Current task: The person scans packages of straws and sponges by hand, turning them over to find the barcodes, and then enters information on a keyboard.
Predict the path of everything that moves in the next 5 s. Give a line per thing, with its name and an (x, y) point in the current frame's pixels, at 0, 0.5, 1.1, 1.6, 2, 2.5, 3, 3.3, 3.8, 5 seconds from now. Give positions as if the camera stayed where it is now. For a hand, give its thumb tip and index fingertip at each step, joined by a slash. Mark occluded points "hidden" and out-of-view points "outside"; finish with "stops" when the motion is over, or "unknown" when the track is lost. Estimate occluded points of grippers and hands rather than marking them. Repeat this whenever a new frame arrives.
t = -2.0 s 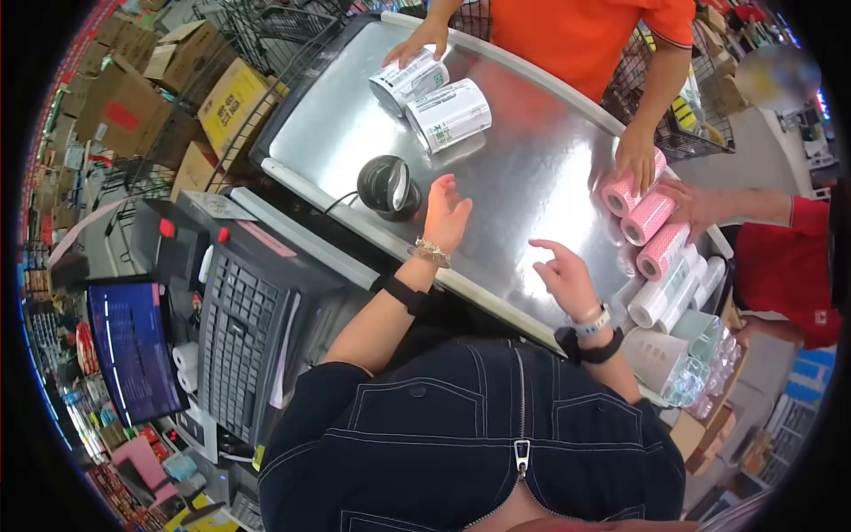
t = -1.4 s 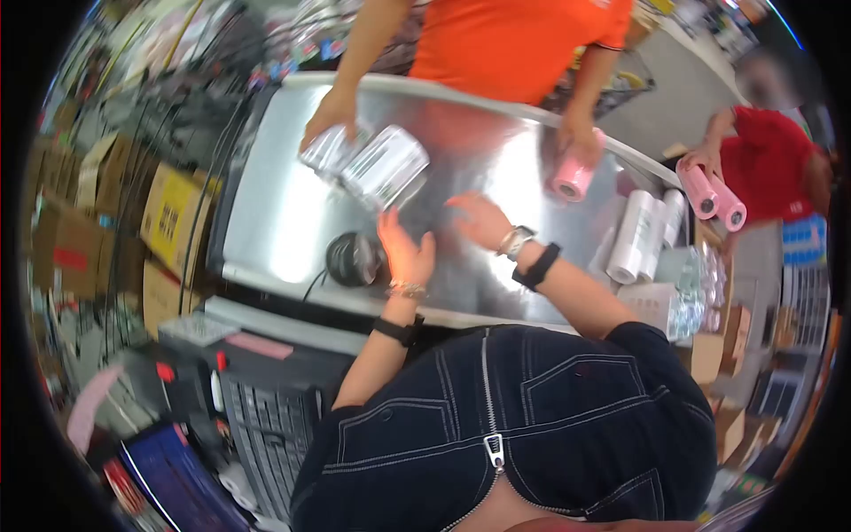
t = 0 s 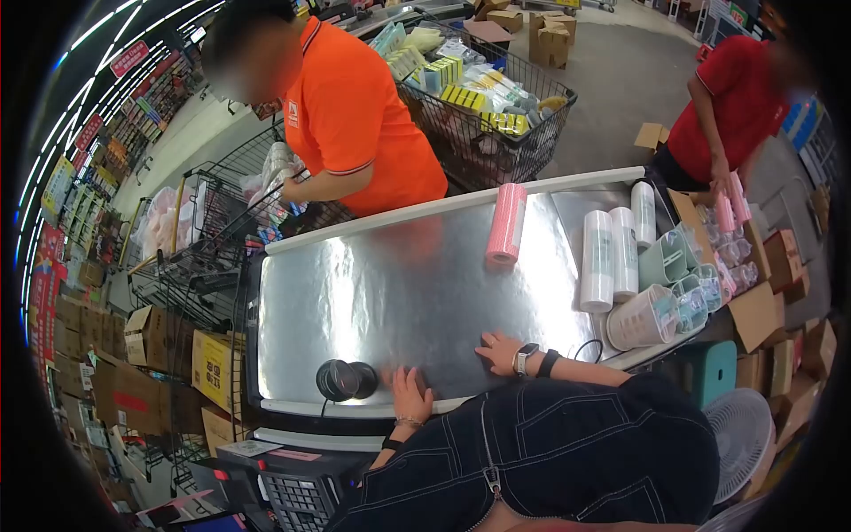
right hand: (494, 367)/(478, 348) (496, 368)/(479, 350) (499, 365)/(481, 351) (498, 371)/(481, 351) (501, 366)/(484, 353) (501, 368)/(482, 352) (503, 368)/(484, 353) (502, 358)/(491, 345) (509, 355)/(500, 341) (506, 361)/(495, 347)

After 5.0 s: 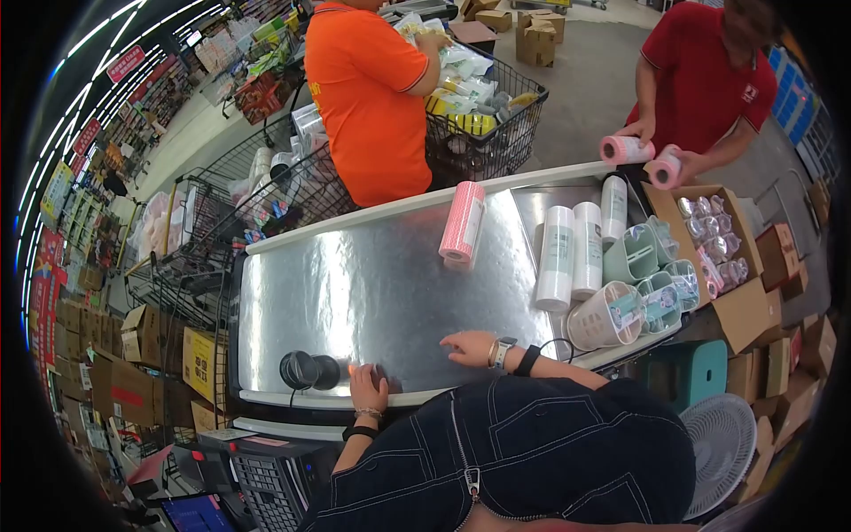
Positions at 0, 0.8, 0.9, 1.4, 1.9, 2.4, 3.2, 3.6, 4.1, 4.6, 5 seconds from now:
clear pack of white straws: hidden (314, 222) (314, 222) (314, 222) (358, 312) (361, 311) (332, 330) (336, 302) (369, 292) (409, 290) (385, 309)
clear pack of white straws: hidden (334, 331) (334, 331) (334, 331) (334, 331) (334, 331) (334, 331) (334, 331) (334, 331) (341, 322) (362, 314)
left hand: (383, 381)/(371, 367) (353, 367)/(339, 353) (335, 360)/(324, 350) (376, 360)/(350, 344) (390, 372)/(362, 345) (371, 368)/(361, 340) (386, 390)/(383, 377) (397, 371)/(382, 350) (393, 380)/(379, 359) (370, 353)/(341, 366) (382, 354)/(370, 347)
right hand: (452, 357)/(442, 343) (451, 343)/(442, 333) (447, 345)/(439, 334) (426, 316)/(424, 302) (383, 319)/(384, 313) (397, 325)/(391, 311) (337, 342)/(335, 315) (351, 321)/(348, 318) (393, 326)/(370, 323) (432, 304)/(412, 305) (418, 320)/(411, 309)

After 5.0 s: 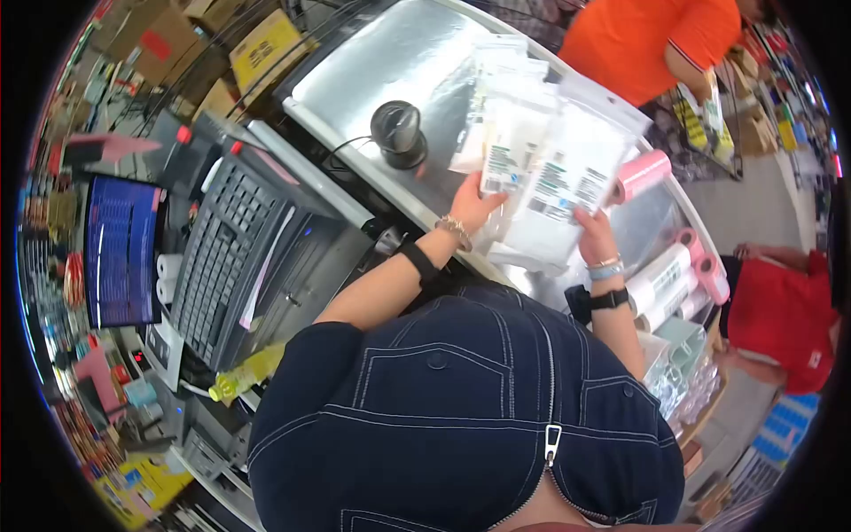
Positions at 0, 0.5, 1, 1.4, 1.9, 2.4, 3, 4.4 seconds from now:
clear pack of white straws: (572, 173) (605, 207) (599, 215) (591, 216) (600, 209) (607, 191) (568, 206) (532, 201)
clear pack of white straws: (489, 100) (485, 111) (487, 119) (484, 188) (472, 222) (418, 191) (424, 219) (463, 168)
clear pack of white straws: (516, 144) (586, 179) hidden hidden hidden hidden hidden hidden
left hand: (502, 195)/(493, 177) (485, 135)/(447, 109) (492, 152)/(475, 145) (492, 202)/(480, 189) (481, 238)/(473, 204) (419, 205)/(393, 163) (419, 246)/(397, 180) (456, 218)/(456, 172)
right hand: (576, 210)/(572, 192) (612, 233)/(610, 217) (610, 240)/(605, 228) (606, 236)/(600, 226) (603, 235)/(607, 225) (636, 220)/(627, 189) (597, 241)/(584, 205) (583, 208)/(562, 175)

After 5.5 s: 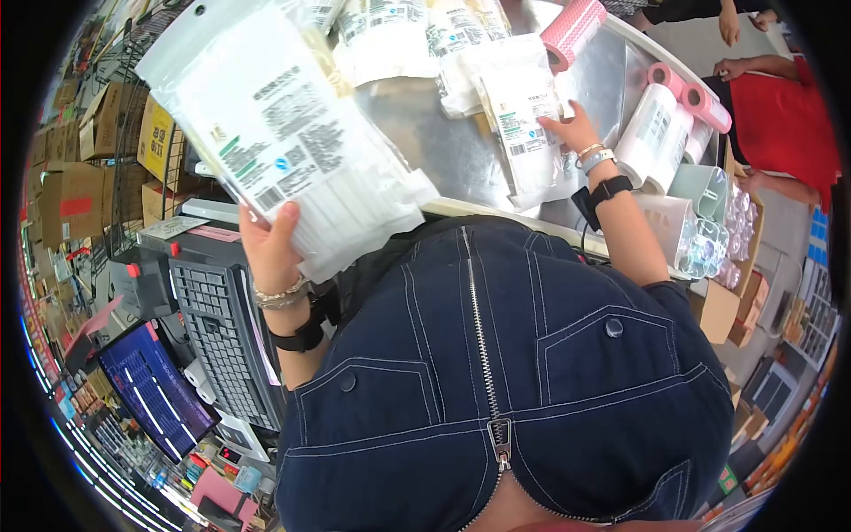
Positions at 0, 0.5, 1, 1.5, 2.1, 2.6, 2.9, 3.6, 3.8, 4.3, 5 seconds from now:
clear pack of white straws: (279, 133) (290, 115) (472, 105) (589, 164) (569, 130) (554, 98) (555, 101) (543, 77) stops
clear pack of white straws: (366, 153) (402, 144) hidden hidden hidden hidden hidden hidden hidden hidden hidden
clear pack of white straws: (525, 120) (581, 122) (593, 138) (554, 159) hidden hidden hidden hidden hidden hidden hidden
clear pack of white straws: (383, 27) (383, 27) (383, 27) (383, 27) (379, 26) (379, 53) (425, 40) (582, 109) (582, 119) (590, 124) (590, 126)
clear pack of white straws: (459, 40) (459, 40) (459, 40) (459, 40) (459, 40) (459, 40) (459, 40) (459, 40) (459, 40) (444, 53) (458, 73)
clear pack of white straws: hidden (465, 61) (465, 61) (465, 61) (465, 61) (465, 61) (465, 61) (465, 61) (465, 61) (488, 69) (492, 77)
left hand: (291, 202)/(266, 172) (306, 177)/(281, 145) (471, 154)/(455, 114) (564, 170)/(554, 136) (383, 67)/(387, 73) (378, 111)/(368, 102) (410, 122)/(394, 103) (546, 162)/(538, 153) (497, 145)/(499, 136) (471, 114)/(467, 82) (479, 133)/(473, 104)
right hand: (542, 118)/(562, 108) (623, 121)/(611, 102) (642, 134)/(627, 108) (605, 163)/(598, 160) (593, 145)/(596, 159) (583, 111)/(584, 123) (583, 112)/(582, 122) (602, 123)/(611, 122) (599, 129)/(615, 129) (605, 129)/(616, 128) (608, 133)/(618, 131)

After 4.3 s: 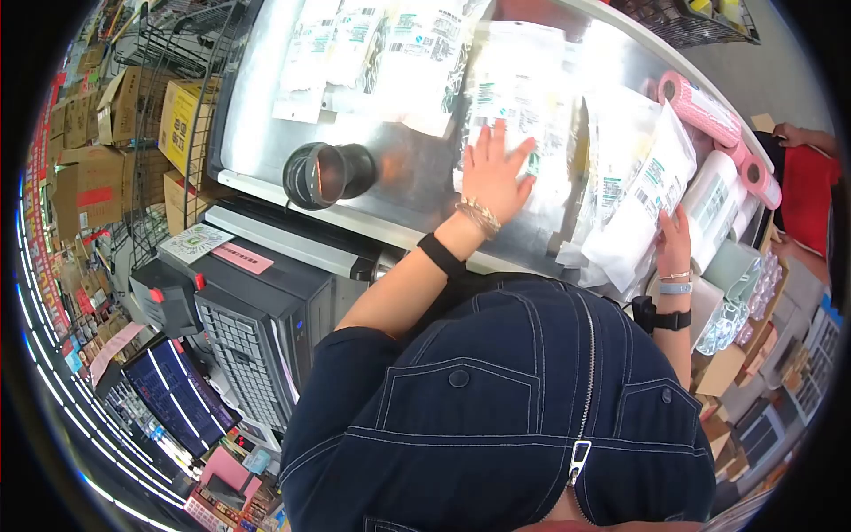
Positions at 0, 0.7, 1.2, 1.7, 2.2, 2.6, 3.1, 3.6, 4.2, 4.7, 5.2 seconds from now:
clear pack of white straws: (648, 197) (646, 197) (646, 199) (646, 197) (645, 197) (646, 197) (645, 198) (654, 201) (661, 207) stops
clear pack of white straws: (508, 104) (519, 125) (522, 125) (497, 135) (421, 129) (436, 135) (448, 135) (456, 145) (571, 165) stops
clear pack of white straws: (555, 126) (561, 148) (558, 157) stops
clear pack of white straws: (425, 53) (425, 53) (425, 53) (425, 53) hidden hidden hidden hidden (394, 39) (400, 58) (395, 51)
left hand: (527, 177)/(529, 139) (532, 199)/(532, 167) (524, 200)/(490, 135) (505, 179)/(451, 134) (396, 170)/(382, 132) (410, 174)/(400, 135) (426, 170)/(416, 134) (439, 179)/(429, 140) (407, 93)/(373, 67) (443, 126)/(431, 87) (431, 95)/(369, 74)
right hand: (662, 211)/(672, 202) (664, 214)/(673, 205) (664, 213)/(672, 205) (665, 213)/(672, 204) (663, 210)/(671, 202) (662, 211)/(670, 202) (665, 212)/(667, 199) (670, 212)/(666, 198) (678, 221)/(683, 203) (685, 227)/(685, 211) (682, 229)/(683, 212)

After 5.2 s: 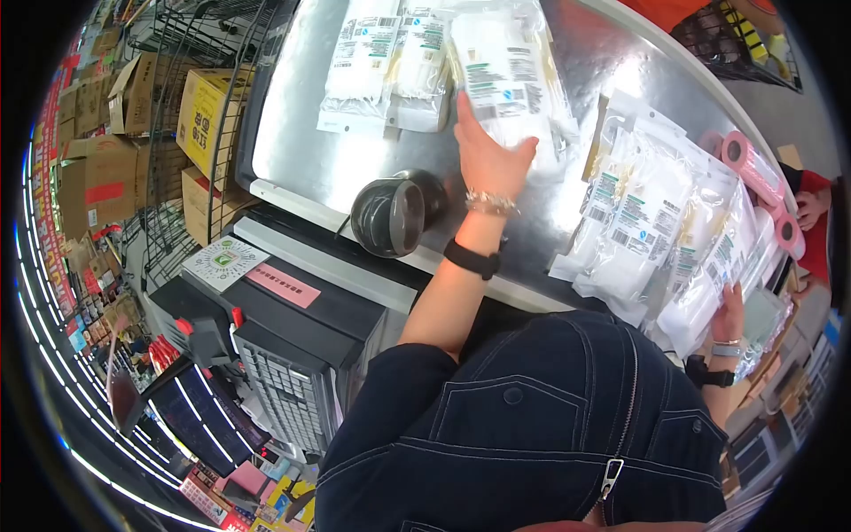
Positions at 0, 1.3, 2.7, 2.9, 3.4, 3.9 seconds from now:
clear pack of white straws: (503, 82) (584, 103) stops
clear pack of white straws: (423, 60) (427, 37) (444, 57) stops
left hand: (532, 139)/(461, 100) (480, 88)/(434, 65) (491, 100)/(466, 57) (492, 99)/(465, 57) (492, 98)/(463, 56) (457, 89)/(408, 76)

